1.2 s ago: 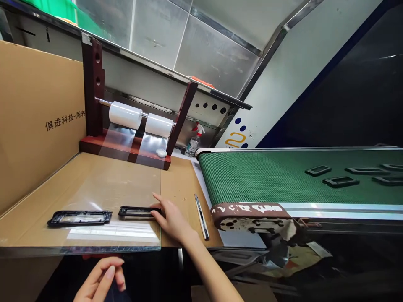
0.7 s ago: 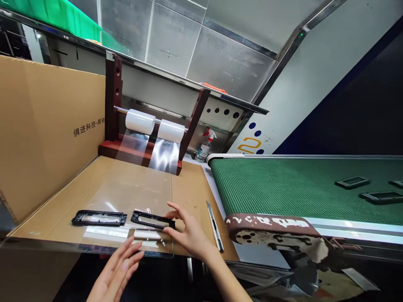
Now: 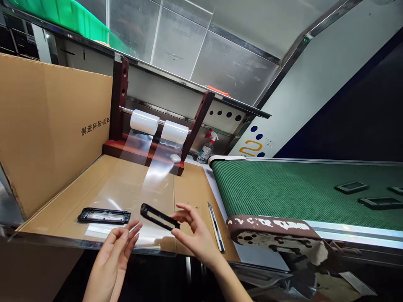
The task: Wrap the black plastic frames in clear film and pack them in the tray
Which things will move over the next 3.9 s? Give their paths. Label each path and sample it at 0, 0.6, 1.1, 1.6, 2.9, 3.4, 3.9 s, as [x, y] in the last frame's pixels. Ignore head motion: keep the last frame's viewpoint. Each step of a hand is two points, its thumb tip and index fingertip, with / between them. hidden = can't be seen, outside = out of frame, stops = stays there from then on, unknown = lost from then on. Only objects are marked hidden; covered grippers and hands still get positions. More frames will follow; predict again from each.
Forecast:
black plastic frame: [160, 218] [150, 234] [148, 235] [147, 235] [160, 231] hidden hidden
clear film strip: [122, 189] [122, 189] [122, 189] [122, 189] [122, 189] [121, 180] [121, 180]
left hand: [129, 227]/[129, 228] [120, 241]/[119, 246] [122, 239]/[122, 230] [157, 249]/[154, 229] [76, 263]/[83, 247] [96, 220]/[100, 214] [99, 218]/[100, 212]
right hand: [174, 230]/[176, 205] [169, 244]/[167, 225] [166, 245]/[164, 227] [164, 245]/[161, 227] [115, 223]/[113, 202] [120, 222]/[119, 199] [116, 230]/[116, 202]

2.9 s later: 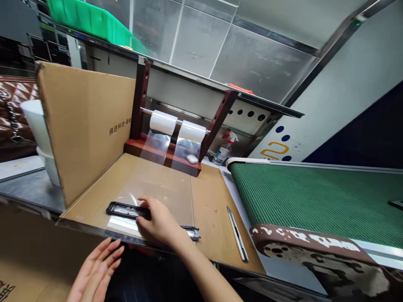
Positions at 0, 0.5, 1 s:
left hand: [106, 254]/[110, 239] [124, 216]/[125, 209] [125, 214]/[125, 208]

